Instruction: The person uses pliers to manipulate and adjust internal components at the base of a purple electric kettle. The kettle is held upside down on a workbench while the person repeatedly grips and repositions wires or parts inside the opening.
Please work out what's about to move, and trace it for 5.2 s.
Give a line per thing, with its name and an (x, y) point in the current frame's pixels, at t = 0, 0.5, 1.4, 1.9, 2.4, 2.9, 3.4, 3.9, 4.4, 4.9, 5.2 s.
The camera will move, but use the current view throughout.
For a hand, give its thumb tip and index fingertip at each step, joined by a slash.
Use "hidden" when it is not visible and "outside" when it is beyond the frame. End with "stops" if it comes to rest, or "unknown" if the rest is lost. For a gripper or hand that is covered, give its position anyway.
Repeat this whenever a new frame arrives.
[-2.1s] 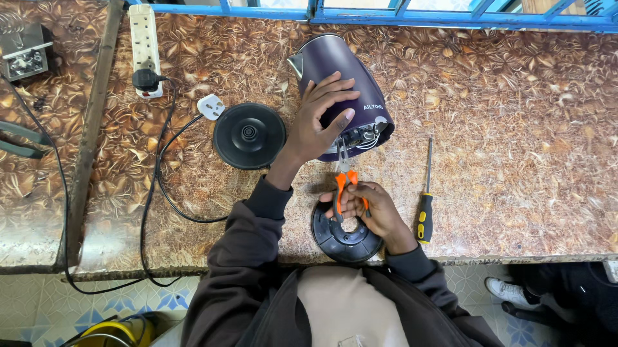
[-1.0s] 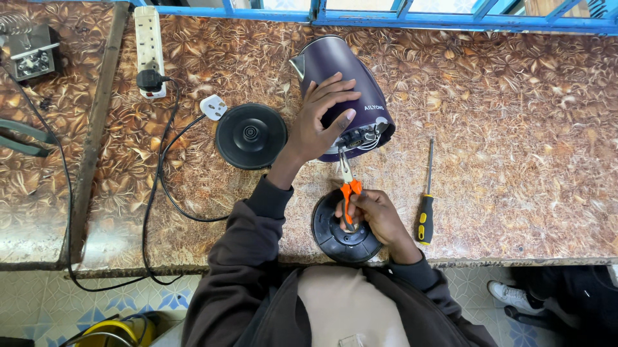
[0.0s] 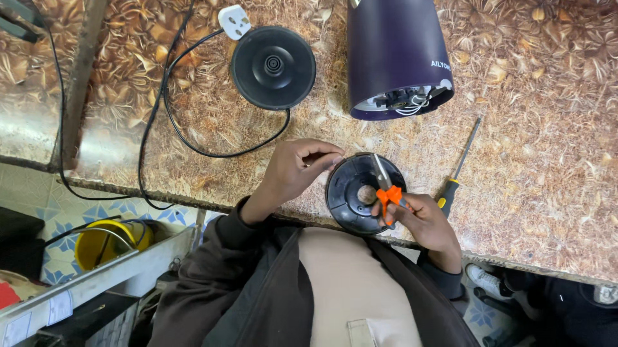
purple electric kettle: (398, 48) (398, 48) (398, 48) (399, 47) (378, 46) (390, 57) (384, 57) (382, 53) (379, 54) stops
orange-handled needle-nose pliers: (388, 194) (422, 187) (404, 166) (403, 168) (393, 151) (391, 162) (399, 171) (384, 159) stops
black round kettle bottom cover with centre hole: (365, 194) (365, 193) (309, 164) stops
left hand: (340, 156)/(342, 151) (345, 194)/(341, 189) (383, 113)/(382, 107) (460, 22)/(446, 20) (369, 22)/(384, 9) (369, 22)/(385, 28) (396, 56)/(397, 25) (395, 51)/(392, 12) (388, 54)/(388, 16) (383, 53)/(386, 11) (382, 54)/(386, 15)
right hand: (384, 208)/(381, 221) (414, 198)/(408, 215) (399, 182)/(390, 189) (399, 183)/(391, 195) (391, 171)/(384, 174) (391, 185)/(374, 183) (397, 189)/(390, 202) (386, 178)/(371, 185) (393, 185)/(371, 187) (387, 179)/(376, 189) (386, 177)/(375, 183)

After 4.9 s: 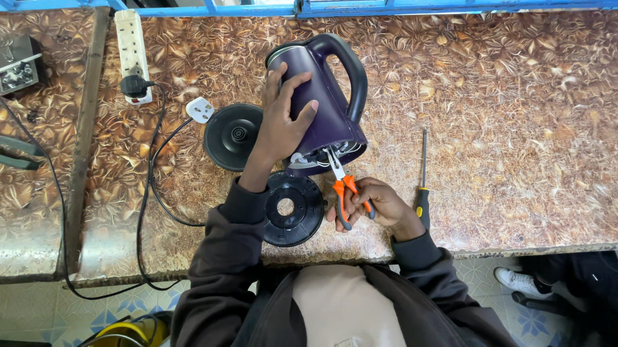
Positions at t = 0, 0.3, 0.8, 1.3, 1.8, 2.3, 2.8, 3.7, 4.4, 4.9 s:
right hand: (355, 201)/(348, 213) (354, 199)/(346, 208) (354, 199)/(347, 211) (359, 197)/(354, 208) (356, 196)/(335, 195) (353, 193)/(348, 213) (353, 198)/(335, 198) (358, 191)/(355, 209) stops

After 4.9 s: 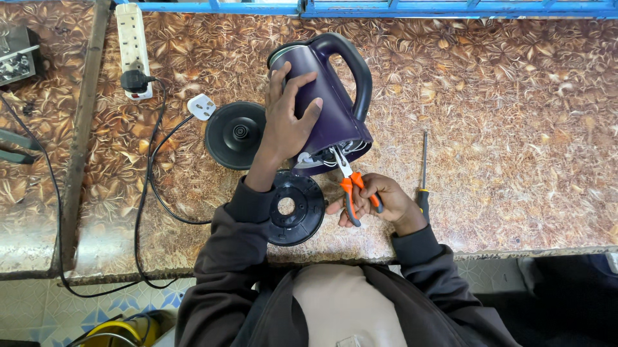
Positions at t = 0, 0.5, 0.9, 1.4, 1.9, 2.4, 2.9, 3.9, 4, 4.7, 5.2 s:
left hand: (320, 102)/(315, 74) (319, 99)/(317, 76) (320, 99)/(316, 76) (323, 102)/(318, 75) (324, 100)/(338, 90) (318, 100)/(334, 92) (323, 96)/(338, 92) (319, 97)/(333, 92) stops
right hand: (364, 193)/(359, 206) (361, 198)/(342, 214) (360, 193)/(344, 200) (363, 190)/(362, 203) (355, 187)/(337, 193) (351, 192)/(331, 197) (352, 192)/(333, 198) (349, 188)/(337, 197) (349, 187)/(335, 196) (351, 188)/(347, 208) (353, 185)/(349, 205)

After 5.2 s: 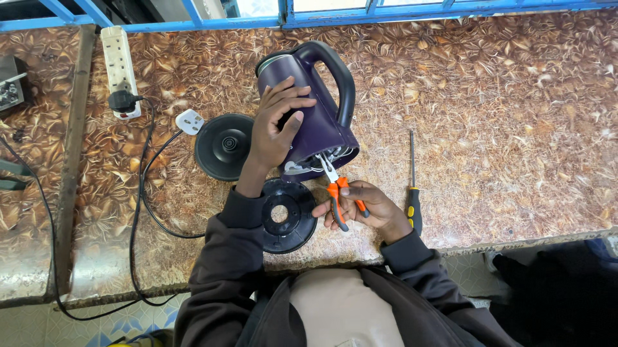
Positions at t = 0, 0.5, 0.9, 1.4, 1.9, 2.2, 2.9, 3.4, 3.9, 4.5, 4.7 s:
orange-handled needle-nose pliers: (338, 186) (335, 188) (351, 182) (339, 190) stops
left hand: (301, 112)/(315, 102) (300, 109)/(317, 101) (301, 111)/(318, 103) (307, 104)/(317, 111) (314, 106)/(325, 109) stops
right hand: (344, 190)/(342, 210) (340, 190)/(336, 211) (347, 194)/(363, 201) (344, 194)/(343, 215) (343, 196)/(333, 213) (342, 194)/(346, 213) (344, 180)/(356, 211) (340, 184)/(345, 212) (343, 186)/(346, 215) (345, 186)/(359, 215) (346, 183)/(362, 210)

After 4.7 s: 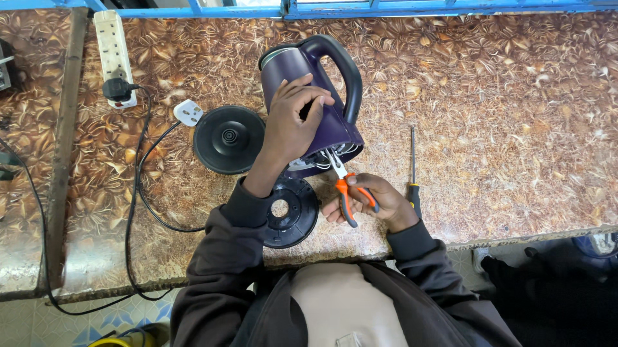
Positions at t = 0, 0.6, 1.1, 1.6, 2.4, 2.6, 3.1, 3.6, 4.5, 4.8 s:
right hand: (350, 179)/(365, 206) (351, 179)/(361, 204) (344, 176)/(353, 205) (345, 182)/(363, 197) (348, 198)/(338, 212) (348, 192)/(348, 213) (342, 195)/(344, 207) (349, 196)/(348, 208) (360, 181)/(367, 217) (353, 183)/(361, 215)

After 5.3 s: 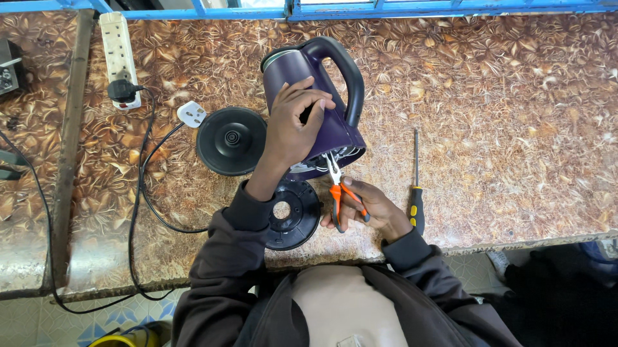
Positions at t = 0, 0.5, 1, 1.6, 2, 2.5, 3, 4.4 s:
purple electric kettle: (313, 108) (312, 108) (312, 107) (314, 108) (328, 112) (328, 106) (332, 109) (323, 107)
orange-handled needle-nose pliers: (339, 188) (344, 184) (339, 187) (362, 171) (369, 165) (378, 192) (347, 195) (339, 187)
left hand: (321, 101)/(332, 108) (321, 101)/(332, 107) (322, 100)/(333, 107) (330, 100)/(337, 107) (337, 95)/(345, 103) (334, 96)/(338, 105) (338, 96)/(340, 108) (331, 99)/(339, 107)
right hand: (345, 180)/(361, 212) (348, 173)/(371, 205) (345, 176)/(360, 209) (355, 175)/(375, 197) (363, 176)/(381, 186) (373, 197)/(364, 220) (356, 190)/(350, 234) (350, 176)/(363, 210)

